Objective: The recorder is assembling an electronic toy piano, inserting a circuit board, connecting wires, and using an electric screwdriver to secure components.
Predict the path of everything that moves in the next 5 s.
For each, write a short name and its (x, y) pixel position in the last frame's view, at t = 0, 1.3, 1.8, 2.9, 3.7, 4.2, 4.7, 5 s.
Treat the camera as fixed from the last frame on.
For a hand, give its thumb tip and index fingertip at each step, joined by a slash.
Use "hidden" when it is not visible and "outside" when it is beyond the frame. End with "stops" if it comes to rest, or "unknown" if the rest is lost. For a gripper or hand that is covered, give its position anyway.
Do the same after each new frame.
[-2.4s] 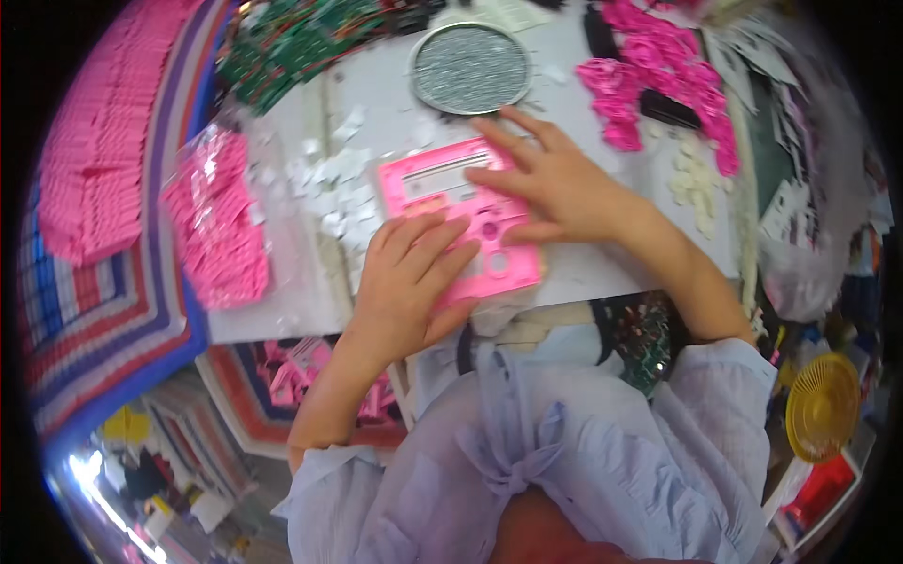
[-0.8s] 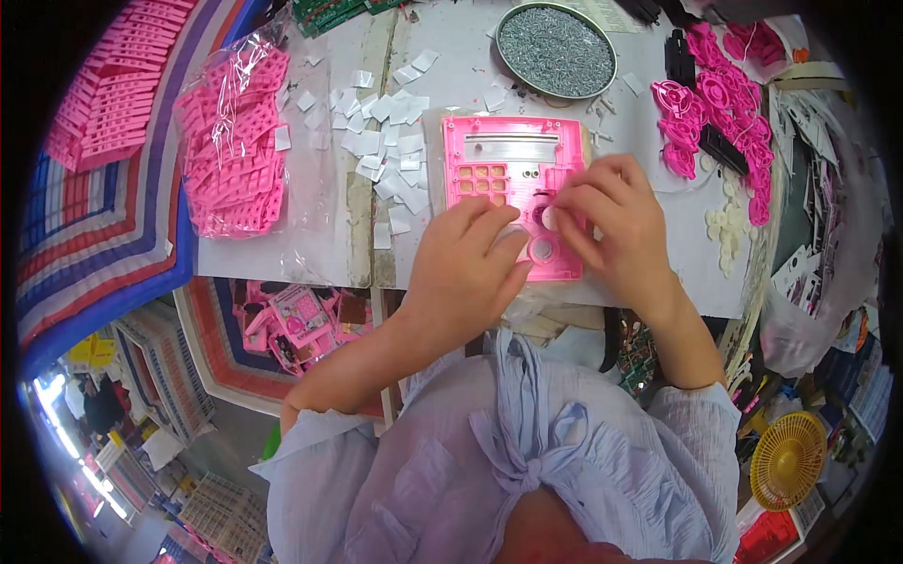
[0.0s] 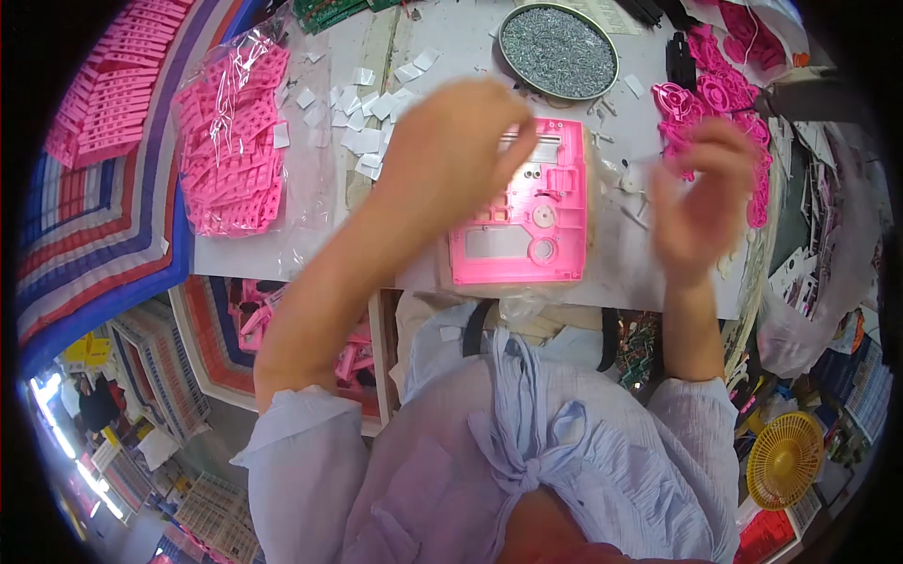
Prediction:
gray electric screwdriver: (825, 99) (782, 284) (724, 227) (794, 141) (821, 114) stops
pink plastic button grid: hidden hidden hidden hidden (471, 272) (464, 199) (472, 205) (477, 209)
left hand: (531, 141)/(524, 128) (545, 242)/(546, 233) (535, 257)/(539, 231) (261, 106)/(250, 95) (440, 257)/(449, 247) (465, 252)/(475, 235) (361, 54)/(352, 51) outside
right hand: (652, 157)/(681, 149) (715, 303)/(709, 210) (590, 220)/(605, 190) (749, 124)/(735, 76) (518, 246)/(515, 223) (501, 178)/(502, 152) (479, 303)/(470, 191) (481, 298)/(471, 190)

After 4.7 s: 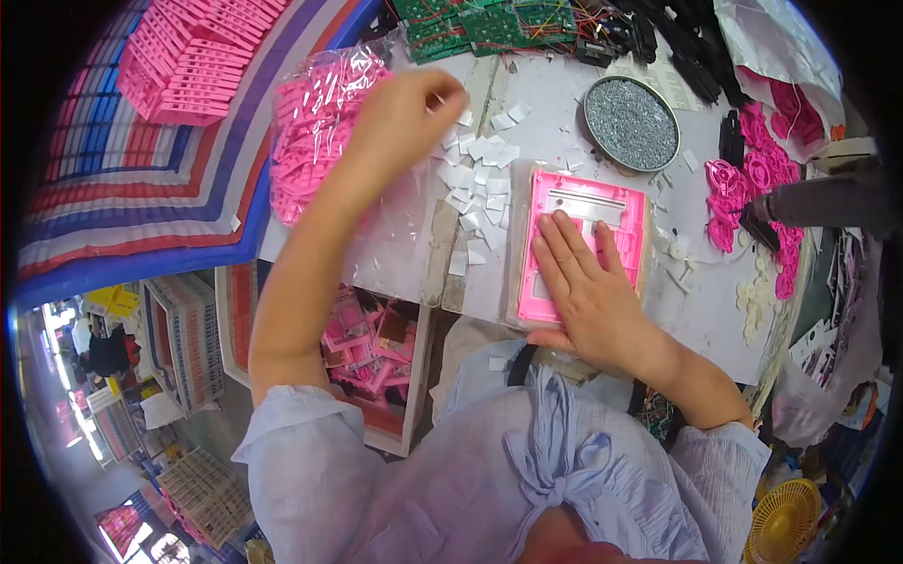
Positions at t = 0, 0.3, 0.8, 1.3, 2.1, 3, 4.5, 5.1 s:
brown-backed circuit board with wires: hidden hidden (482, 6) (520, 199) (489, 210) (494, 230) (566, 245) (560, 236)
left hand: (468, 99)/(457, 93) (501, 27)/(464, 34) (495, 16)/(482, 13) (500, 236)/(499, 226) (488, 228)/(497, 192) (488, 248)/(504, 200) (512, 362)/(519, 292) (521, 282)/(506, 249)
right hand: (533, 337)/(543, 238) (535, 333)/(543, 237) (543, 322)/(548, 229) (580, 180)/(560, 168) (658, 197)/(623, 187) (577, 287)/(561, 223) (569, 240)/(565, 208) (565, 229)/(568, 189)

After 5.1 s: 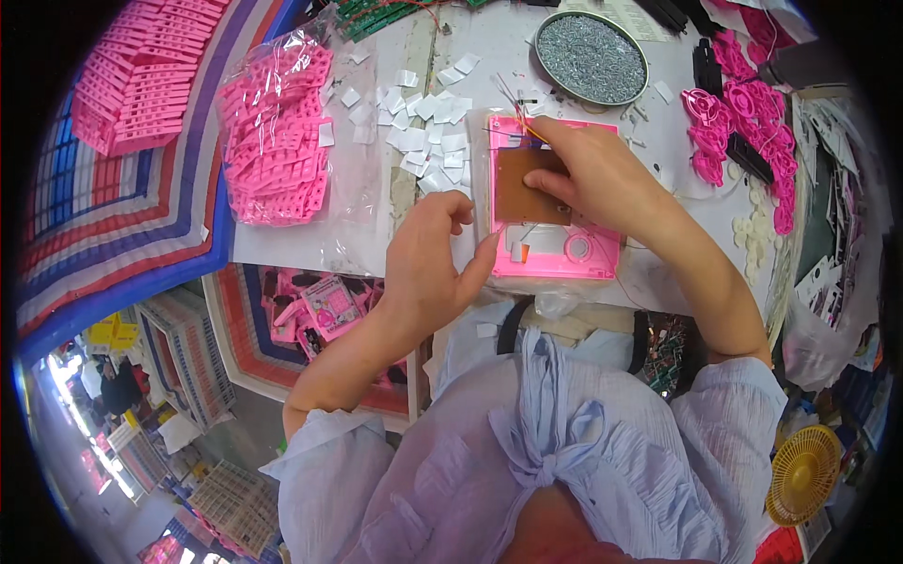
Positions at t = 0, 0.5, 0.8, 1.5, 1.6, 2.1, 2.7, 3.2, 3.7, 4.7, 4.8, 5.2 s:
gray electric screwdriver: (811, 63) (811, 63) (811, 63) (811, 63) (811, 63) (811, 63) (811, 63) (811, 63) (811, 63) (820, 218) (819, 197) (809, 181)
left hand: (491, 241)/(467, 208) (483, 243)/(474, 212) (481, 248)/(473, 219) (474, 244)/(470, 219) (476, 243)/(473, 218) (513, 258)/(520, 213) (511, 269)/(525, 215) (573, 74)/(564, 66) (589, 42)/(570, 38) (592, 225)/(592, 196) (592, 120)/(591, 100) (574, 39)/(564, 41)
right hand: (533, 178)/(530, 134) (535, 178)/(536, 136) (533, 173)/(538, 136) (539, 180)/(540, 146) (532, 180)/(528, 133) (547, 167)/(548, 112) (543, 252)/(533, 194) (527, 254)/(527, 192) unknown

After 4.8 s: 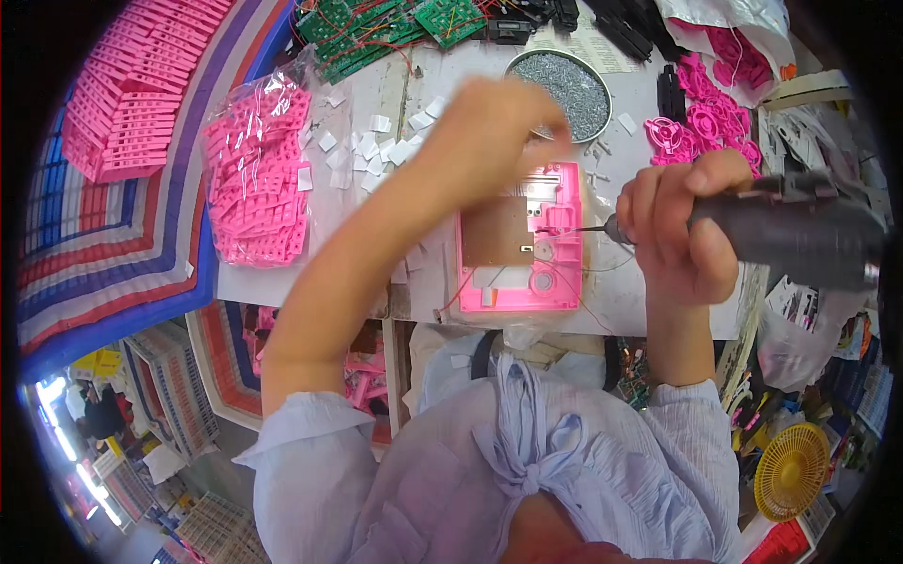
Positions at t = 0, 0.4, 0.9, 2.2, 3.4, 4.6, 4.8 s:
gray electric screwdriver: (769, 230) (763, 214) (677, 171) (681, 207) (675, 249) (573, 109) (650, 102)
left hand: (559, 161)/(557, 141) (544, 76)/(536, 78) (499, 257)/(497, 247) (536, 98)/(524, 88) (492, 275)/(486, 268) (496, 300)/(478, 291) (497, 294)/(479, 288)
right hand: (707, 240)/(692, 171) (685, 218)/(678, 161) (557, 193)/(557, 161) (570, 239)/(564, 179) (559, 291)/(540, 214) (456, 177)/(455, 153) (501, 157)/(496, 96)

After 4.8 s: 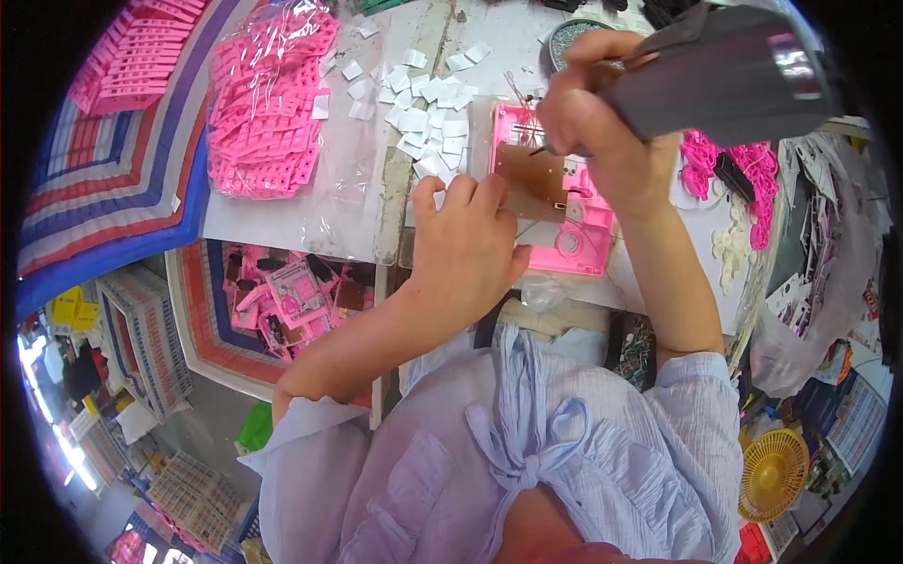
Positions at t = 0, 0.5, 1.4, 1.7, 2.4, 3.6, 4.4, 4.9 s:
gray electric screwdriver: (705, 82) (782, 82) stops
left hand: (515, 251)/(497, 243) (501, 259)/(491, 246) (514, 220)/(513, 208) (512, 221)/(518, 207) (512, 216)/(516, 204) (519, 214)/(521, 211) (521, 209)/(525, 206) (505, 229)/(522, 201)
right hand: (562, 99)/(567, 39) (551, 237)/(547, 209) (536, 212)/(542, 197) (538, 205)/(543, 196) (543, 202)/(549, 199) (549, 221)/(551, 203) (538, 237)/(542, 225) (529, 254)/(527, 233)

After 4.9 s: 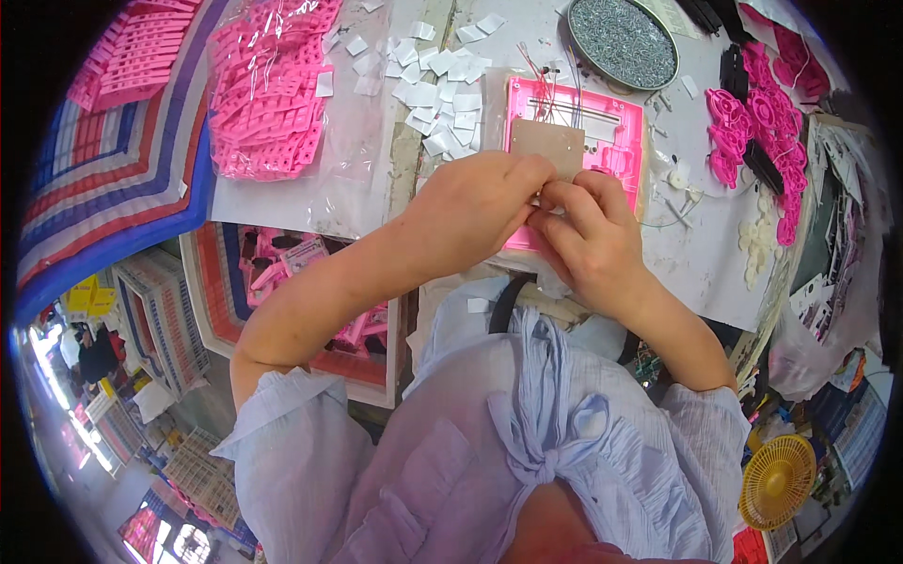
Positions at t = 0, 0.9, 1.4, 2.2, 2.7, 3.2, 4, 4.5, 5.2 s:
left hand: (524, 208)/(543, 180) (519, 210)/(514, 192) (518, 211)/(520, 192) (489, 188)/(475, 153) (461, 205)/(456, 210) (521, 174)/(519, 170) (567, 222)/(575, 209) (556, 268)/(592, 258) (566, 268)/(598, 256)
right hand: (549, 237)/(547, 214) (569, 265)/(544, 232) (578, 265)/(557, 227) (558, 265)/(549, 234) (541, 263)/(534, 208) (552, 261)/(542, 213) (612, 260)/(618, 248) (612, 263)/(613, 243) (565, 111)/(588, 111)

